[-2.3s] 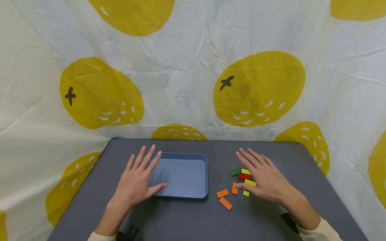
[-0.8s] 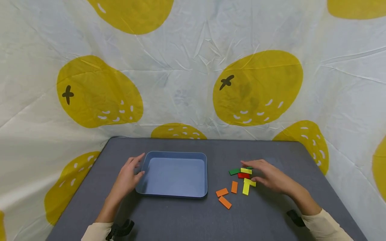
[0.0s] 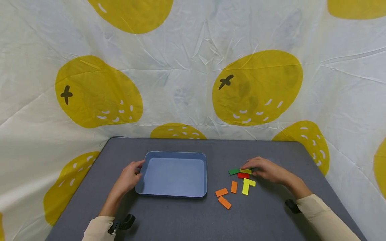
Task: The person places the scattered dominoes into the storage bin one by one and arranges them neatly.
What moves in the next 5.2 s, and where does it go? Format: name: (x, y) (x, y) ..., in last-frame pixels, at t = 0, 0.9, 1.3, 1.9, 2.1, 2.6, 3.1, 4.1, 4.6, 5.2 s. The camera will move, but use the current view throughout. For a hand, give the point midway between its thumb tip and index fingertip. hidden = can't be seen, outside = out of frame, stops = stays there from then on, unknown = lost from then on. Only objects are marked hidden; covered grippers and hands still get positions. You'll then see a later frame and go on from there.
yellow domino: (246, 171) (246, 171) (245, 169) (246, 169) (246, 170) (245, 168) (238, 165) (212, 162) (199, 162) (185, 163)
right hand: (252, 173) (251, 172) (249, 171) (250, 171) (251, 171) (249, 169) (243, 168) (215, 165) (203, 164) (188, 166)

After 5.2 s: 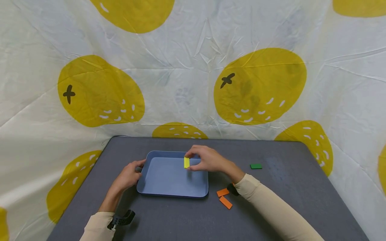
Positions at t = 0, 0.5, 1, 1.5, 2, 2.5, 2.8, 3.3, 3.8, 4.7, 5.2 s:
yellow domino: (186, 163) (176, 165) (167, 168) (159, 169) (156, 171) stops
right hand: (190, 165) (179, 168) (169, 170) (162, 171) (158, 173) (163, 170) (169, 168) (180, 168) (193, 166) (225, 172) (238, 178)

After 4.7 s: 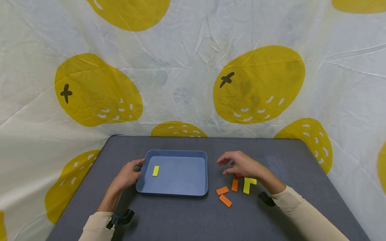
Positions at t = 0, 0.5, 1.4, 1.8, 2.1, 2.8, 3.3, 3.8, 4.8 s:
yellow domino: (247, 187) (247, 187) (247, 189) (247, 189) (245, 186) (243, 184) (236, 178) (227, 174) (203, 166)
right hand: (225, 170) (237, 176) (250, 190) (248, 193) (247, 189) (247, 187) (240, 181) (231, 177) (206, 169)

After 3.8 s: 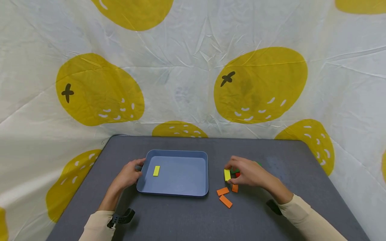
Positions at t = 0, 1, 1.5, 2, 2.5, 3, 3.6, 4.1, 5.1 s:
yellow domino: (227, 175) (204, 167) (193, 164) (180, 164) (173, 166) (166, 168) (163, 171) stops
right hand: (231, 178) (206, 169) (195, 167) (183, 167) (175, 168) (169, 170) (166, 173) (164, 173) (177, 169)

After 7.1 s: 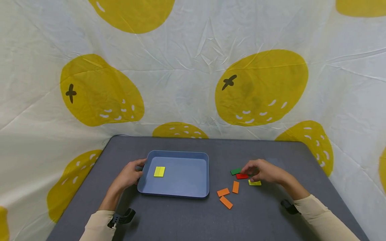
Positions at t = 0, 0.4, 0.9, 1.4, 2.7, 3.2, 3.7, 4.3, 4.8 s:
yellow domino: (255, 183) (253, 183) (253, 184) (252, 185) (226, 174) (211, 168) (199, 164) (186, 164) (177, 168)
right hand: (250, 178) (256, 186) (256, 187) (256, 188) (229, 177) (213, 170) (203, 166) (189, 167) (180, 170)

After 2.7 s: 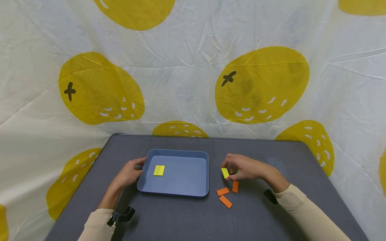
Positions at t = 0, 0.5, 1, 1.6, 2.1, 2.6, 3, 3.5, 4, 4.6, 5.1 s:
yellow domino: (226, 173) (210, 167) (199, 163) (186, 163) (177, 167) (171, 168) (167, 170) stops
right hand: (228, 176) (213, 169) (202, 166) (189, 166) (180, 169) (174, 171) (170, 172) (169, 173) (168, 173) (170, 166) (181, 164)

